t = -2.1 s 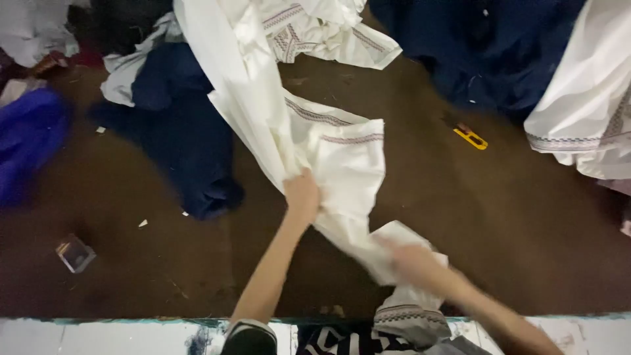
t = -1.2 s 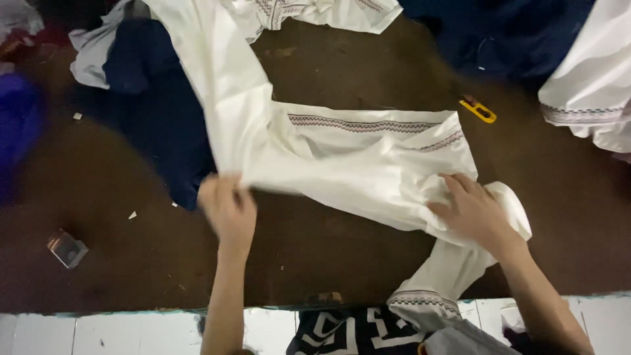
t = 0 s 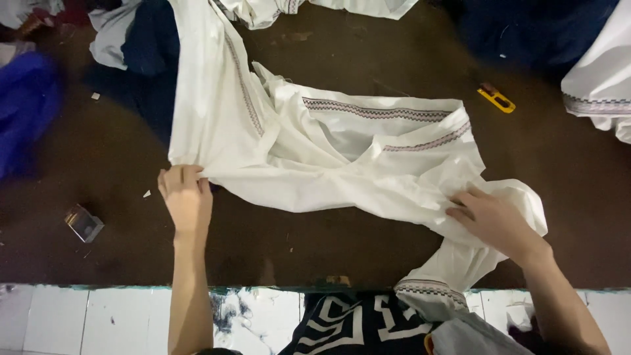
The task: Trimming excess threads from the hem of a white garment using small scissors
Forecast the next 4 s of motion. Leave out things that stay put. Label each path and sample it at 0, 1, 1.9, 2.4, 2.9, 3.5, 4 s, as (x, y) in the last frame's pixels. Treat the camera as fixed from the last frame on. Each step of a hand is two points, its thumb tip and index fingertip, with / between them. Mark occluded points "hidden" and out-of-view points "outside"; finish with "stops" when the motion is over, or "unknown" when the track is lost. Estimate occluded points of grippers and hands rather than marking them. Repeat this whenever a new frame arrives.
white garment with patterned trim: (320, 158) (317, 155) (298, 177) (296, 186) (294, 147) (291, 102) (294, 98)
left hand: (198, 179)/(200, 173) (374, 159)/(351, 176) (286, 304)/(290, 304) (107, 152)/(116, 157) unknown
right hand: (448, 209)/(449, 202) (420, 150)/(411, 141) (336, 109)/(349, 111) unknown

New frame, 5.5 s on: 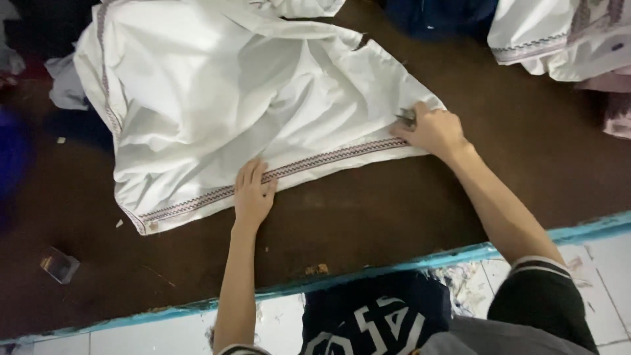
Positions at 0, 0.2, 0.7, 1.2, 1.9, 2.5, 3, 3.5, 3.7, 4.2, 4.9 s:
white garment with patterned trim: (242, 104) (237, 113) (240, 107) (239, 100) (241, 104) (245, 104) (247, 100) (249, 98) (250, 98) (251, 99) (255, 99)
small yellow thread scissors: (408, 120) (419, 113) (432, 102) (437, 129) (442, 123) (439, 134) (439, 133) (458, 111) (435, 129) (442, 123) (443, 128)
left hand: (275, 178)/(267, 165) (276, 181)/(258, 157) (378, 139)/(378, 135) (417, 146)/(418, 123) (426, 130)/(426, 126) (426, 123)/(420, 126) (426, 124)/(420, 125) (462, 219)/(453, 218) (401, 162)/(406, 156) (445, 223)/(442, 224) (400, 154)/(401, 154)
right hand: (395, 132)/(418, 117) (406, 123)/(431, 106) (433, 113)/(436, 101) (442, 141)/(444, 126) (434, 134)/(444, 121) (441, 144)/(440, 140) (438, 142)/(440, 139) (449, 117)/(455, 104) (430, 136)/(436, 124) stops

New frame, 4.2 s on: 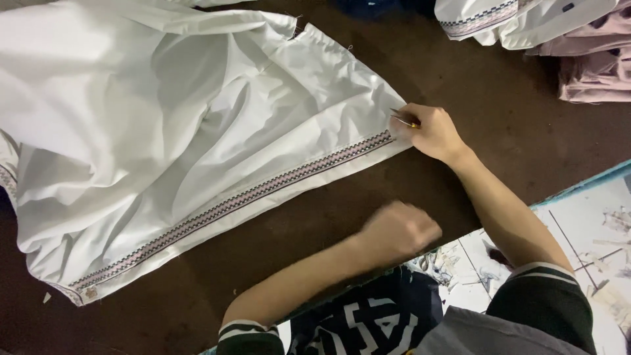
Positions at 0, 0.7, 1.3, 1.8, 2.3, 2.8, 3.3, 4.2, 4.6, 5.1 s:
white garment with patterned trim: (177, 123) (182, 124) (181, 126) (182, 128) (175, 126) (165, 130) (179, 130) (191, 138) (186, 136) (183, 136)
small yellow thread scissors: (405, 119) (406, 124) (400, 134) (385, 152) (385, 149) (381, 109) (378, 112) (376, 115) (376, 117) (338, 158)
left hand: (426, 230)/(422, 231) (364, 157)/(365, 157) (366, 156)/(365, 154) (362, 153)/(362, 153) (366, 155)/(366, 153) (374, 140)/(372, 133) (367, 132)/(365, 132) (281, 174)/(283, 171) (305, 168)/(300, 167) (296, 165)/(294, 170)
right hand: (394, 127)/(398, 119) (396, 128)/(400, 120) (394, 143)/(402, 125) (382, 161)/(395, 152) (378, 157)/(391, 150) (373, 119)/(382, 108) (382, 121)/(384, 109) (382, 122)/(379, 105) (380, 124)/(379, 105) (337, 167)/(336, 151)

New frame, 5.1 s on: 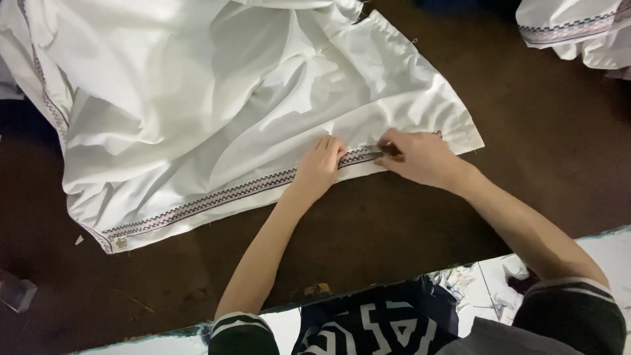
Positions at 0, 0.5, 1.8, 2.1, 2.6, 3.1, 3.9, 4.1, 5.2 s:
white garment with patterned trim: (237, 104) (227, 105) (240, 107) (232, 113) (224, 113) (238, 110) (285, 109) (283, 108) (277, 114)
small yellow thread scissors: (385, 152) (361, 153) (366, 139) (333, 178) (331, 175) (364, 126) (464, 98) (454, 103) (323, 171)
left hand: (340, 152)/(337, 157) (343, 152)/(338, 156) (308, 182)/(305, 185) (306, 178)/(304, 181) (307, 174)/(304, 179) (347, 216)/(344, 209) (272, 190)/(251, 184) (302, 179)/(296, 169) (306, 163)/(300, 167)
right hand: (383, 161)/(384, 145) (360, 162)/(365, 151) (362, 151)/(361, 135) (339, 185)/(338, 171) (335, 182)/(335, 173) (360, 136)/(370, 116) (453, 104)/(467, 83) (439, 102)/(450, 87) (324, 177)/(330, 163)

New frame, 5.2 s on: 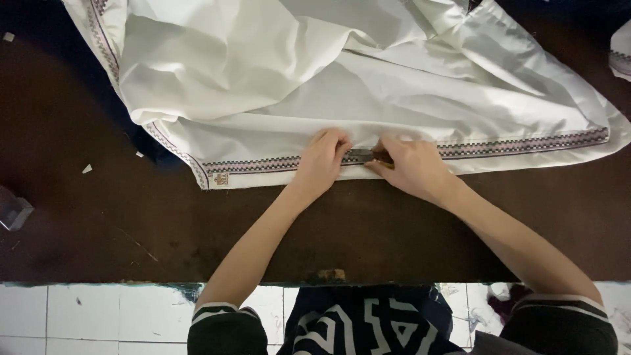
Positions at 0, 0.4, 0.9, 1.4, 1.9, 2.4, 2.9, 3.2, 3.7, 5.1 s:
white garment with patterned trim: (335, 84) (333, 85) (344, 77) (347, 88) (349, 109) (330, 124) (328, 130) (323, 134) (323, 136) (306, 152)
small yellow thread scissors: (369, 156) (382, 139) (432, 131) (430, 135) (426, 151) (310, 234) (311, 233) (300, 260) (290, 261) (263, 272)
left hand: (352, 144)/(344, 147) (395, 208)/(386, 215) (314, 157)/(283, 142) (269, 248)/(267, 253) (260, 284)/(269, 289) (286, 264)/(279, 251) (271, 260)/(275, 254) (270, 263)/(271, 260) (261, 269)/(262, 268) (239, 282)/(240, 286)
right hand: (369, 163)/(379, 149) (381, 153)/(391, 137) (420, 142)/(433, 126) (423, 147)/(438, 127) (413, 156)/(426, 145) (315, 244)/(307, 225) (315, 244)/(311, 224) (309, 270)/(307, 256) (301, 268)/(300, 258) (272, 280)/(274, 265)

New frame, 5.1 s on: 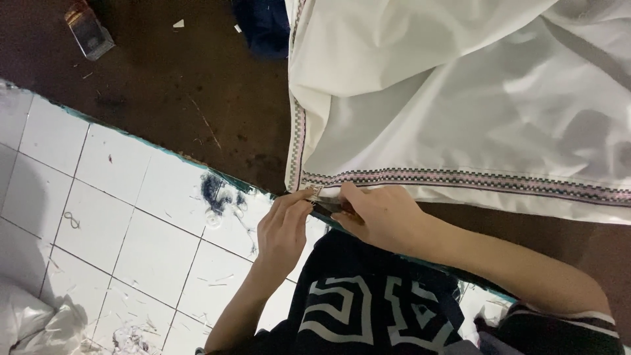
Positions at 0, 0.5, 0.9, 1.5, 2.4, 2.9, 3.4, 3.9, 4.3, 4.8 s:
white garment with patterned trim: (449, 99) (446, 98) (449, 100) (445, 102) (434, 98) (432, 97) (496, 74) (505, 31) (480, 37) (451, 35)
small yellow thread scissors: (332, 206) (332, 204) (332, 202) (369, 181) (319, 200) (332, 192) outside outside outside outside
left hand: (309, 205)/(311, 210) (307, 206)/(310, 211) (308, 207)/(311, 212) (257, 246)/(254, 243) (290, 195)/(295, 193) (296, 200)/(297, 193) (302, 183)/(309, 179) (336, 51)/(310, 23) (419, 73)/(424, 61) (529, 54)/(524, 47)
right hand: (340, 217)/(346, 205) (339, 216)/(344, 203) (337, 213)/(344, 203) (365, 197)/(368, 170) (324, 208)/(331, 195) (340, 205)/(342, 189) outside outside outside (625, 38)/(594, 45)

